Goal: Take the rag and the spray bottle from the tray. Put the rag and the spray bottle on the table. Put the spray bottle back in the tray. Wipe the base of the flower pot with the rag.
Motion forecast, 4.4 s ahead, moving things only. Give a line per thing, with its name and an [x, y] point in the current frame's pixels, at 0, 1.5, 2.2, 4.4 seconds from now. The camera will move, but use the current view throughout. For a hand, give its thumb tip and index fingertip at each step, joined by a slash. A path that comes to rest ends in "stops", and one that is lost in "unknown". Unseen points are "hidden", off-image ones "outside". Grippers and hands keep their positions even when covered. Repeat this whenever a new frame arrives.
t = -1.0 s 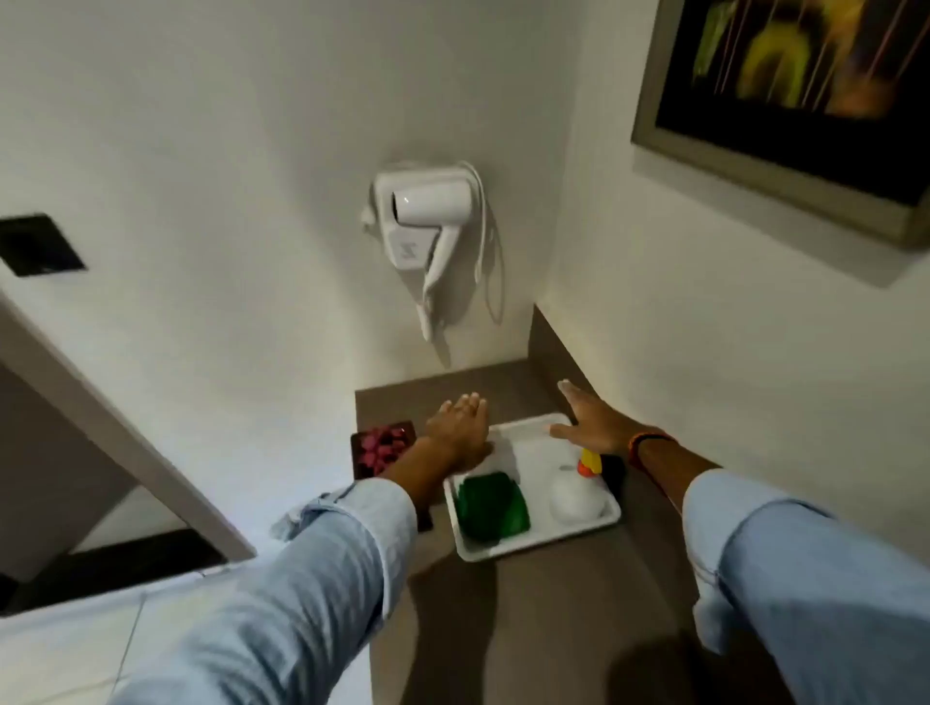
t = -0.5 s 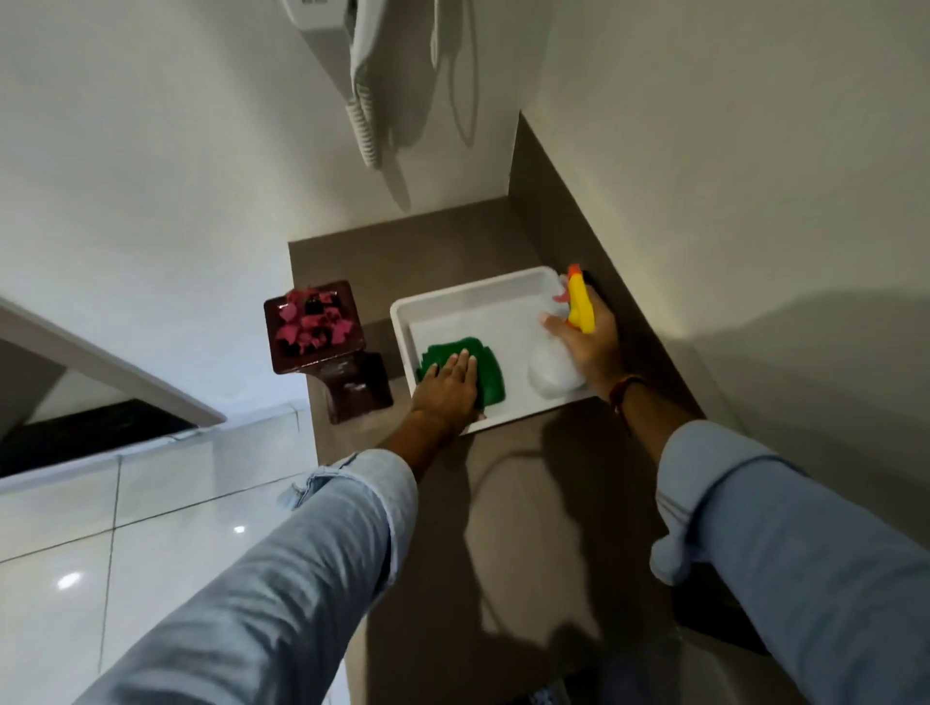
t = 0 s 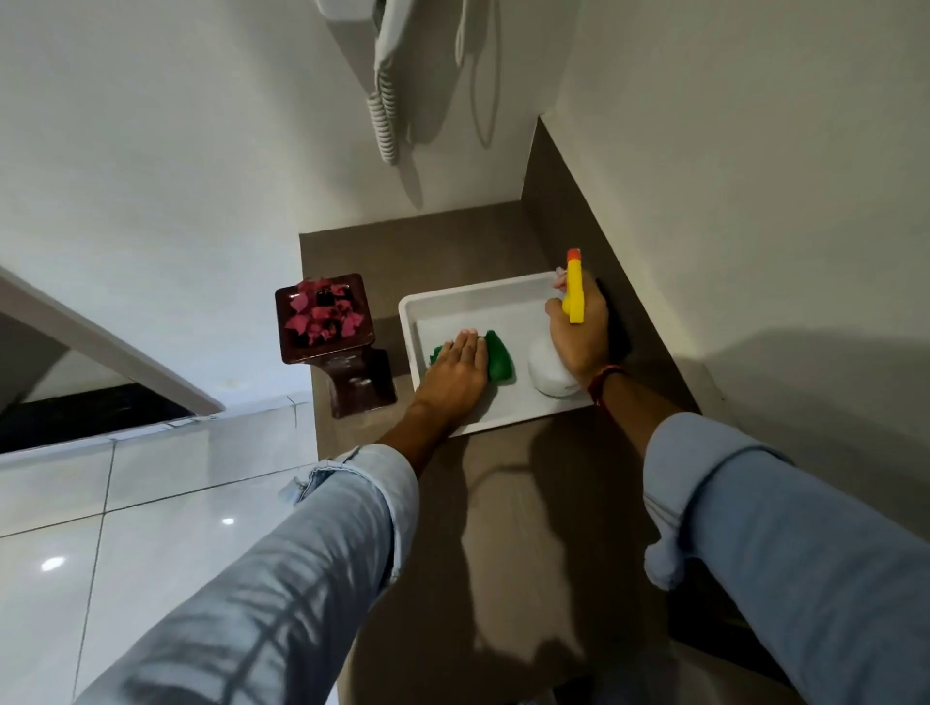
green rag: [477, 359] [349, 451] [342, 420] [364, 380]
white spray bottle with yellow trigger head: [559, 346] [534, 393] [563, 371] [569, 301]
left hand: [474, 371]/[476, 334] [350, 452]/[340, 428] [347, 422]/[342, 416] [396, 394]/[353, 365]
right hand: [554, 301]/[560, 278] [517, 308]/[530, 284] [538, 372]/[587, 356] [337, 345]/[331, 277]

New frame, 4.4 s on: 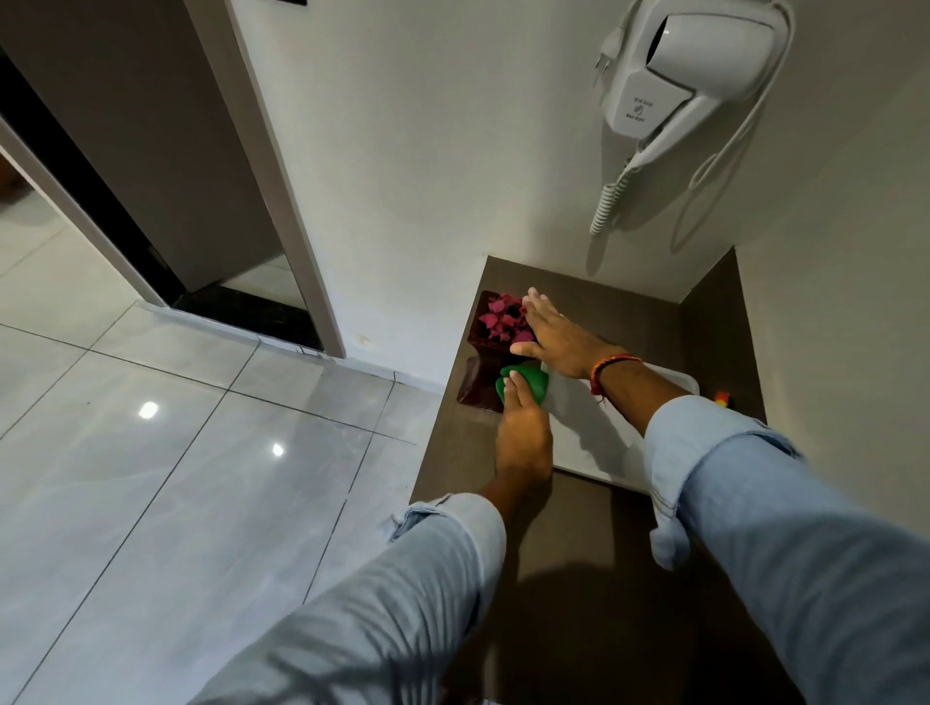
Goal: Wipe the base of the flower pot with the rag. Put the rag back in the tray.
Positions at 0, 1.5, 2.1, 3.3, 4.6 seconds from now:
green rag: [523, 382] [462, 350] [484, 383] [447, 433] [587, 427]
left hand: [535, 404]/[512, 369] [464, 365]/[467, 345] [503, 426]/[480, 372] [500, 447]/[495, 440] [576, 418]/[558, 409]
right hand: [513, 349]/[527, 300] [511, 347]/[526, 299] [511, 347]/[527, 301] [513, 347]/[529, 300] [612, 414]/[596, 414]

